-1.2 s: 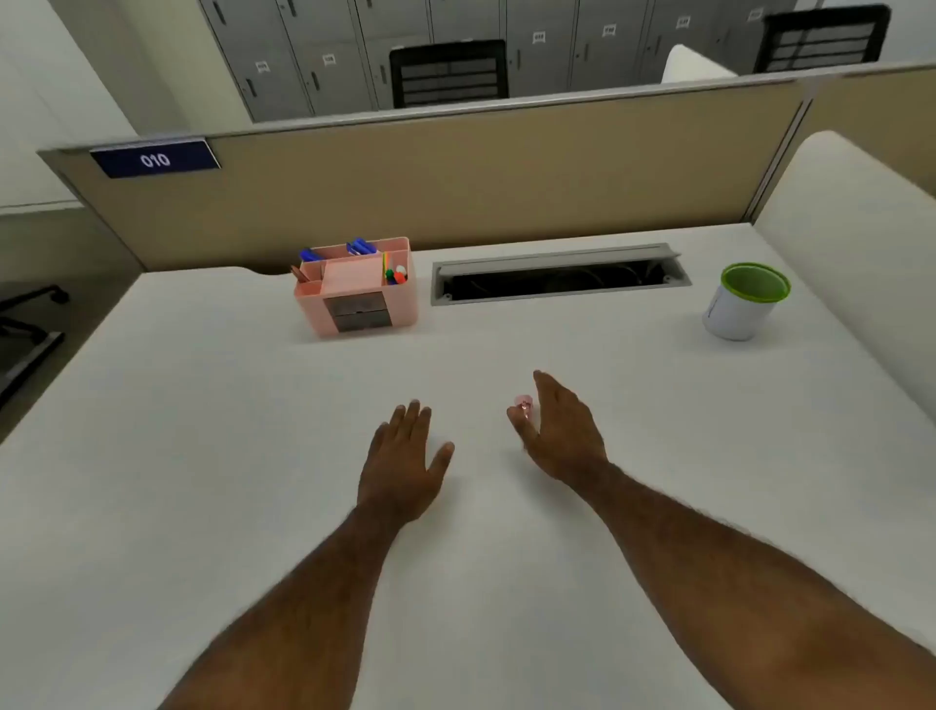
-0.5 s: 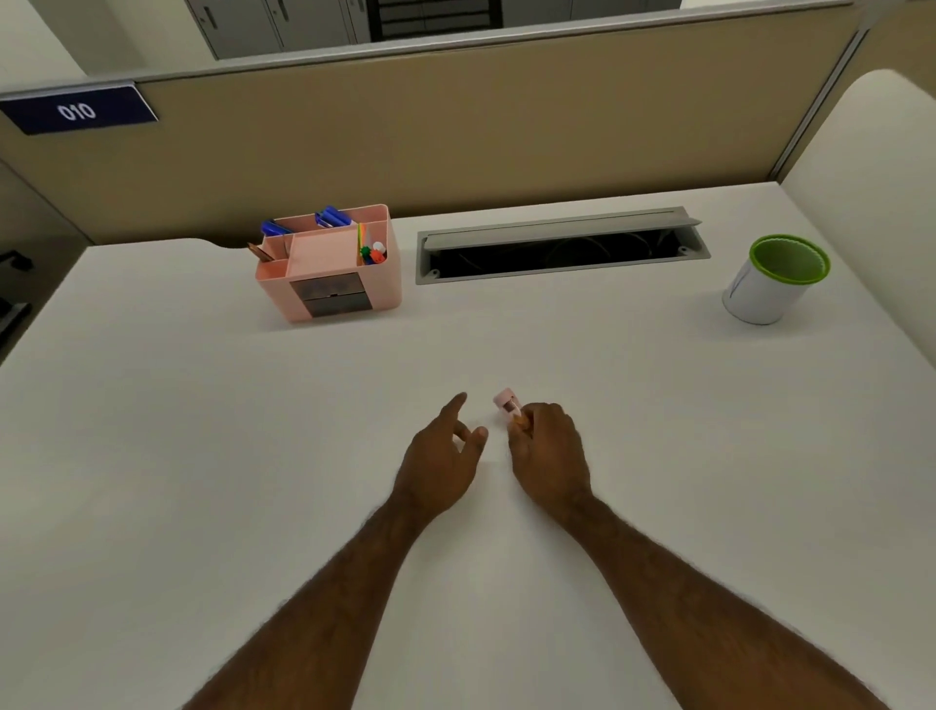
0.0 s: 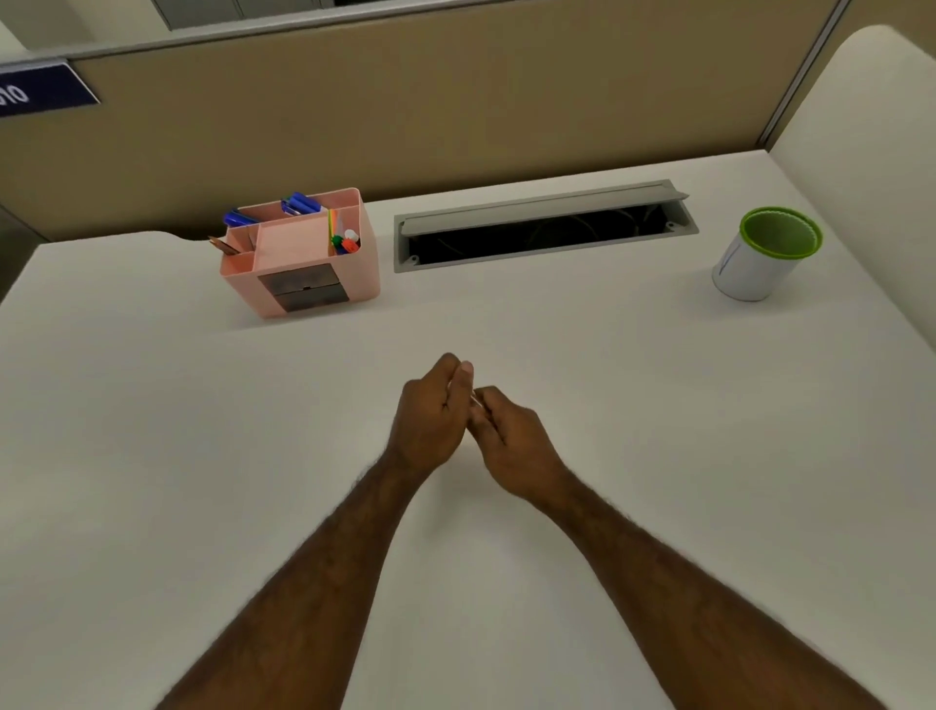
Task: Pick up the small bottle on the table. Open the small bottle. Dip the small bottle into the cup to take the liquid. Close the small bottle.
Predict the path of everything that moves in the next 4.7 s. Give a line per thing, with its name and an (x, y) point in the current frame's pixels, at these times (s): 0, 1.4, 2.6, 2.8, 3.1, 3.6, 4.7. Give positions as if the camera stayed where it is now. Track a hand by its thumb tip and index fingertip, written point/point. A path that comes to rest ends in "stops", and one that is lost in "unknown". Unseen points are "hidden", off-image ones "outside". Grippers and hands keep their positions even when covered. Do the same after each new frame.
small clear bottle: (477, 400) (472, 370) (816, 216) (799, 233) (797, 227) (800, 223) (529, 327)
pink bottle cap: hidden hidden (448, 375) (448, 374) (448, 373) (448, 374) (475, 309)
left hand: (466, 363)/(459, 394) (429, 305)/(438, 331) (441, 352)/(451, 364) (442, 352)/(452, 365) (443, 353)/(452, 365) (444, 353)/(453, 365) (473, 308)/(471, 296)
right hand: (466, 403)/(468, 419) (474, 384)/(482, 400) (815, 217)/(827, 219) (793, 236)/(812, 223) (806, 227)/(815, 208) (802, 222)/(823, 198) (532, 337)/(542, 315)

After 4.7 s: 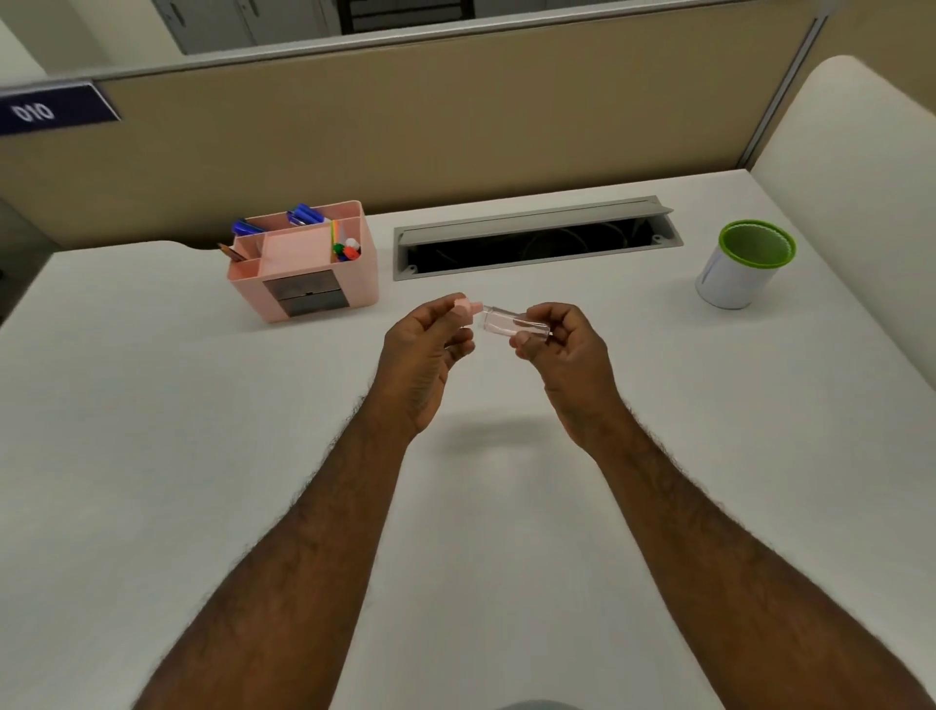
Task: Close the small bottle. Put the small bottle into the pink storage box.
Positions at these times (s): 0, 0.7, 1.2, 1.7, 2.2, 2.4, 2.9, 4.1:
small clear bottle: (516, 325) (487, 343) (482, 344) (480, 349) (466, 350) (454, 360) (382, 343) (293, 245)
pink bottle cap: (467, 309) (436, 337) (434, 347) (444, 351) (435, 350) (431, 352) (367, 320) hidden
left hand: (464, 307)/(463, 297) (434, 334)/(436, 327) (426, 339)/(437, 350) (439, 346)/(451, 348) (428, 339)/(443, 342) (421, 336)/(434, 345) (357, 296)/(366, 313) (282, 299)/(261, 267)
right hand: (520, 335)/(530, 315) (494, 354)/(499, 331) (490, 353)/(491, 331) (483, 358)/(484, 337) (468, 359)/(464, 336) (457, 365)/(458, 351) (363, 339)/(370, 321) (297, 252)/(301, 226)

